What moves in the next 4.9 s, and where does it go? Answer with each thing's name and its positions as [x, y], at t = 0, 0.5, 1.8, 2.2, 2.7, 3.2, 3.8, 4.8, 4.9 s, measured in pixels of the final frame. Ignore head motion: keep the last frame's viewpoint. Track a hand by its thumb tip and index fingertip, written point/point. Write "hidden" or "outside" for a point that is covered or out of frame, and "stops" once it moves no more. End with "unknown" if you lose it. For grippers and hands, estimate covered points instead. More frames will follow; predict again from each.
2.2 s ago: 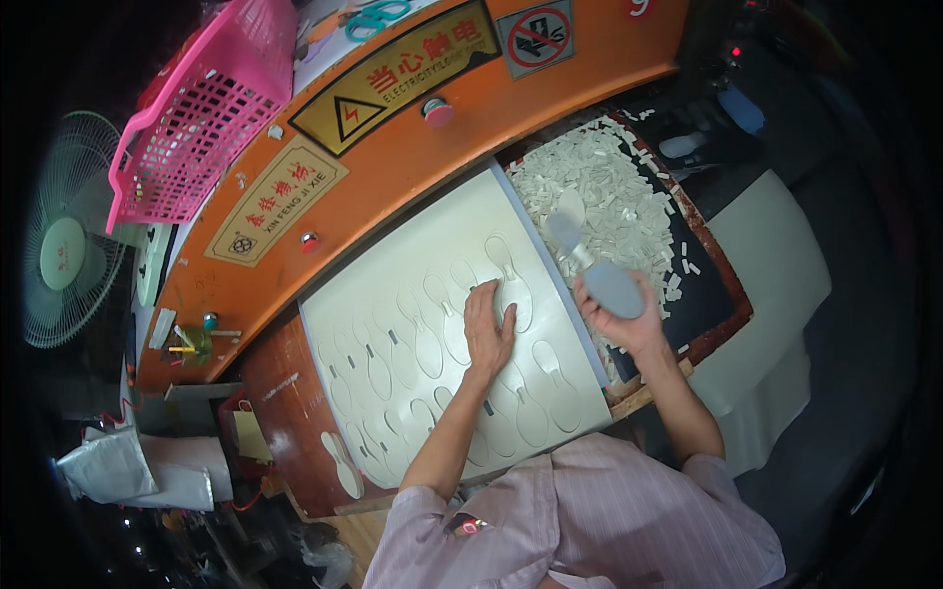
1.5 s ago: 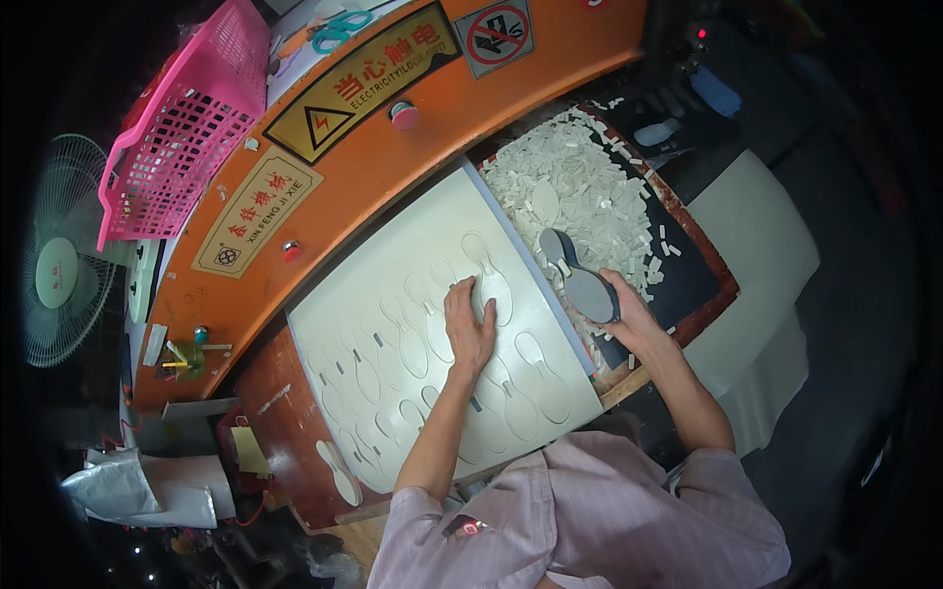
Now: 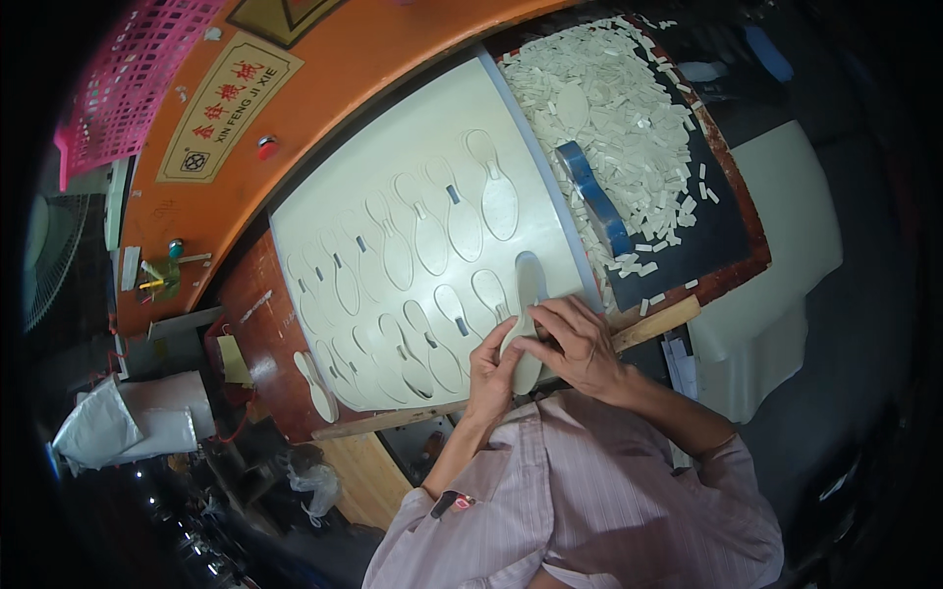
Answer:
large cream die-cut sheet: [402, 205] [402, 205] [402, 205] [402, 205] [402, 205] [402, 205] [402, 205] [360, 241] [359, 241]
bunch of cream insole cutouts: [525, 327] [496, 377] [463, 371] [452, 398] [424, 352] [367, 376] [367, 376] [371, 331] [370, 333]
left hand: [520, 339]/[524, 318] [511, 376]/[522, 358] [466, 367]/[468, 340] [451, 395]/[460, 364] [454, 358]/[442, 346] [398, 377]/[404, 371] [408, 375]/[407, 367] [404, 337]/[390, 320] [404, 338]/[389, 320]
right hand: [536, 339]/[543, 313] [523, 370]/[528, 361] [504, 374]/[510, 352] [520, 353]/[515, 347] [483, 370]/[486, 385] [475, 389]/[476, 391] [467, 384]/[465, 376] [421, 319]/[434, 315] [421, 318]/[433, 315]

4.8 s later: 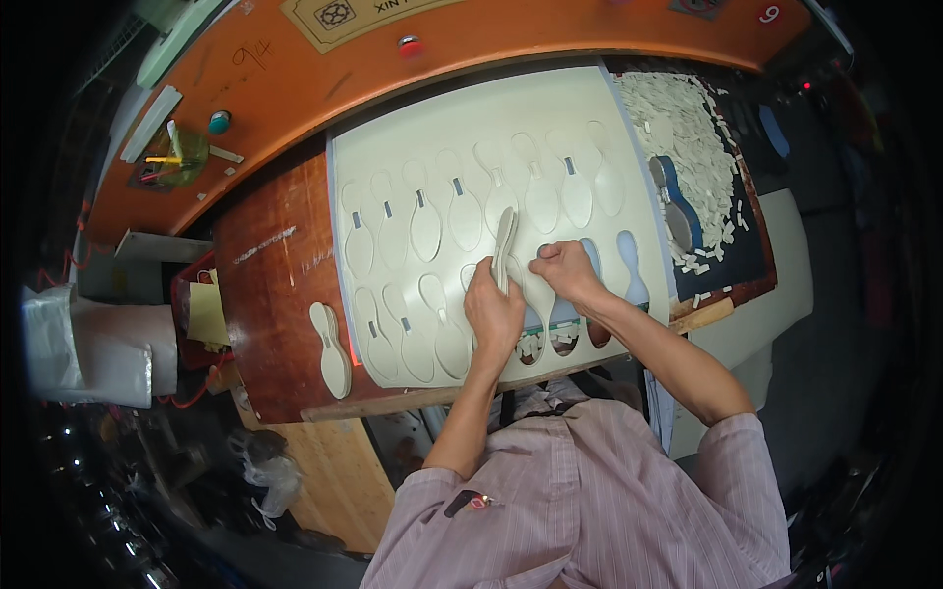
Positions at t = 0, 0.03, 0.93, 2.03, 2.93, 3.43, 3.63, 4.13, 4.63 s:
bunch of cream insole cutouts: [502, 253] [500, 255] [532, 310] [499, 326] [455, 326] [477, 306] [464, 312] [470, 348] [426, 324]
single cream insole cutout: hidden hidden hidden [529, 357] [633, 288] [712, 260] stops
left hand: [508, 280]/[489, 261] [509, 280]/[489, 260] [509, 323]/[509, 302] [522, 342]/[513, 341] [478, 332]/[475, 320] [499, 327]/[474, 314] [484, 328]/[469, 317] [474, 358]/[477, 342] [442, 344]/[425, 332]
right hand: [530, 263]/[539, 265] [529, 263]/[537, 265] [566, 278]/[566, 266] [566, 388]/[551, 373] [626, 295]/[618, 297] [510, 345]/[506, 357] [515, 355]/[512, 357] [505, 327]/[506, 317] [478, 364]/[479, 370]

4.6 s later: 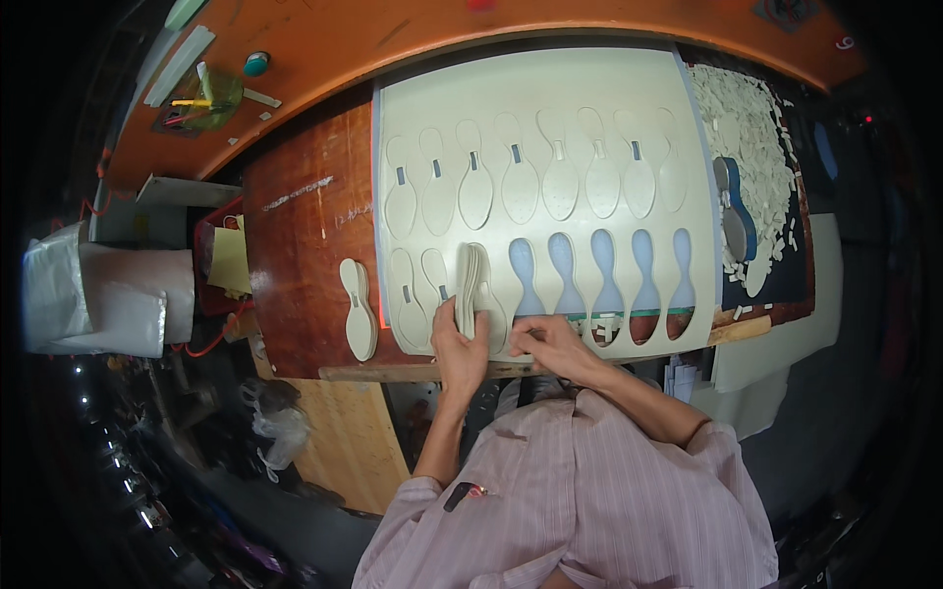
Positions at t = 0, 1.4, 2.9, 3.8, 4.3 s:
large cream die-cut sheet: [532, 138] [532, 138] [532, 138] [532, 138] [546, 118]
bunch of cream insole cutouts: [469, 292] [421, 286] [379, 291] [357, 283] [363, 290]
left hand: [483, 314]/[467, 300] [444, 311]/[426, 296] [388, 318]/[379, 301] [369, 286]/[362, 285] [417, 328]/[399, 316]
right hand: [519, 341]/[517, 347] [479, 340]/[482, 339] [421, 338]/[420, 347] [498, 330]/[497, 328] [719, 293]/[732, 293]

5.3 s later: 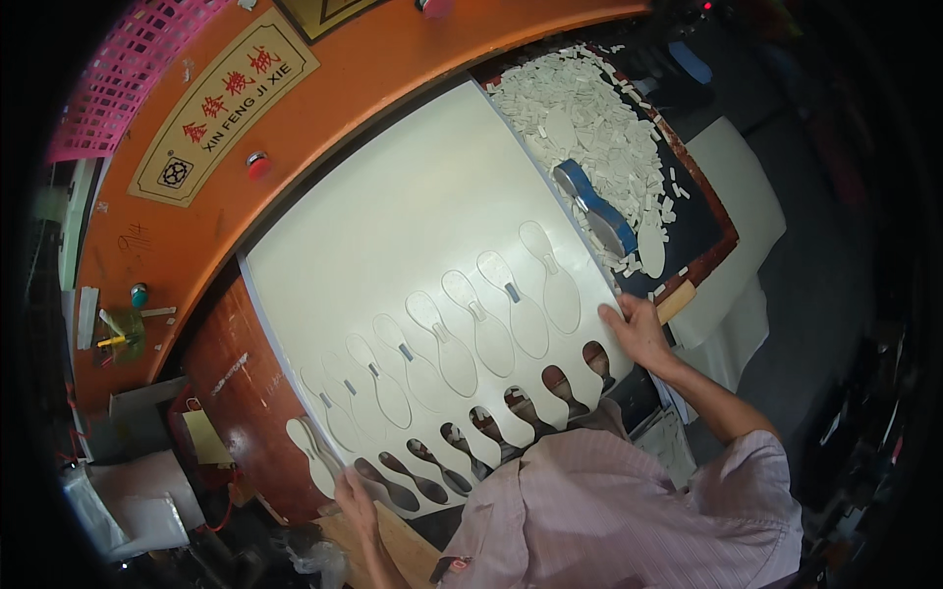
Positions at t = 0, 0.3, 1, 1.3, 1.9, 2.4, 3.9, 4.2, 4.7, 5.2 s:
large cream die-cut sheet: [441, 296] [443, 299] [441, 307] [416, 330] stops
bunch of cream insole cutouts: [551, 274] [551, 274] [564, 283] [520, 313] [519, 360] [536, 402] [517, 382] [509, 379] [505, 392] [506, 378]
left hand: [349, 472]/[358, 474] [340, 452]/[351, 457] [588, 299]/[568, 275] [521, 314]/[523, 294] [528, 366]/[533, 346] [542, 403]/[557, 392] [513, 394]/[525, 390] [504, 383]/[515, 376] [505, 397]/[516, 383] [504, 382]/[513, 383]
right hand: [600, 307]/[608, 319] [593, 292]/[604, 301] [592, 281]/[578, 296] [572, 313]/[581, 281] [538, 359]/[543, 342] [560, 389]/[566, 383] [529, 390]/[529, 368] [521, 387]/[521, 363] [516, 383]/[512, 386] [516, 388]/[515, 375]

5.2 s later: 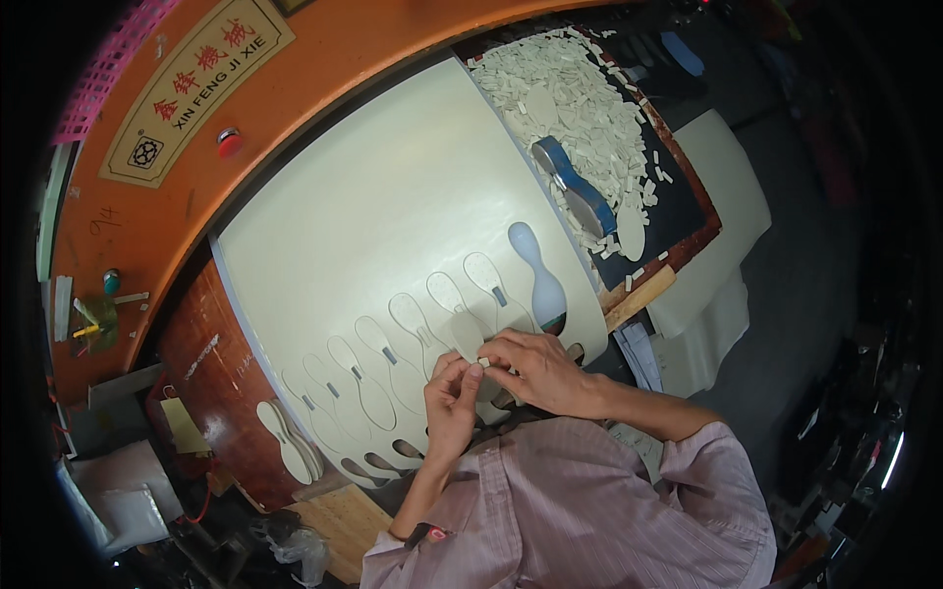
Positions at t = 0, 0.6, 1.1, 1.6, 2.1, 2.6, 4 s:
bunch of cream insole cutouts: [479, 362] [461, 362] [471, 351] [492, 339] [431, 367] [423, 331] [467, 316]
left hand: [477, 367]/[486, 368] [456, 357]/[466, 366] [468, 348]/[479, 352] [470, 330]/[482, 341] [422, 354]/[422, 355] [439, 339]/[412, 314] [472, 332]/[452, 318]
right hand: [489, 373]/[488, 360] [486, 389]/[479, 384] [499, 376]/[494, 370] [521, 433]/[511, 427] [639, 281]/[635, 282] [538, 333]/[539, 346] [514, 375]/[519, 390]

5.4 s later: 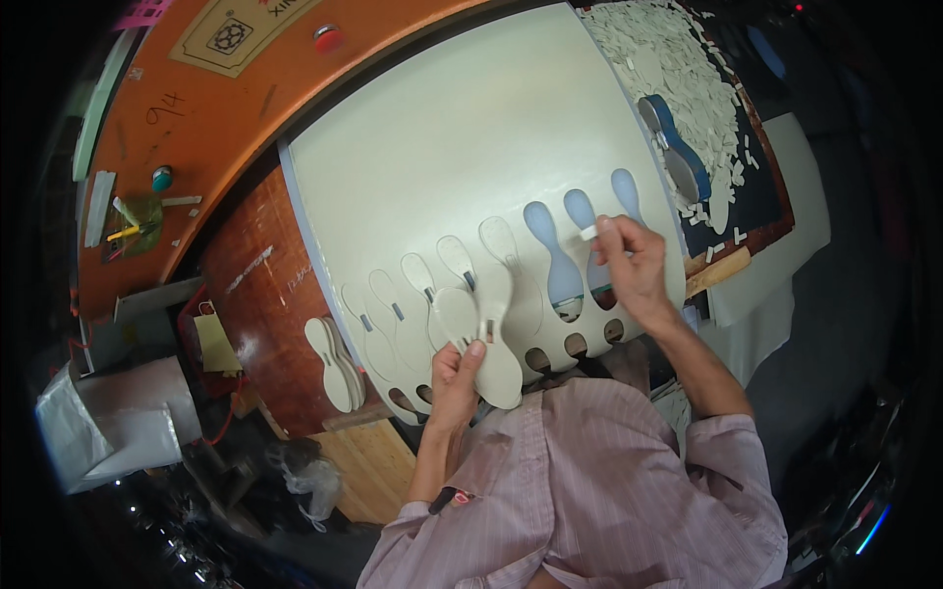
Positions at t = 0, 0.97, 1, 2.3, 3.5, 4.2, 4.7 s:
bunch of cream insole cutouts: [483, 331] [500, 260] [505, 256] [440, 327] [401, 342] [398, 333] [351, 325]
left hand: [478, 338]/[494, 331] [530, 285]/[507, 277] [534, 286]/[510, 276] [450, 345]/[443, 318] [420, 347]/[421, 330] [408, 344]/[404, 318] [388, 326]/[392, 320]
right hand: [578, 254]/[581, 261] [551, 314]/[558, 338] [551, 315]/[557, 338] [472, 313]/[466, 314] [426, 343]/[415, 327] [450, 354]/[458, 351] [490, 332]/[496, 343]

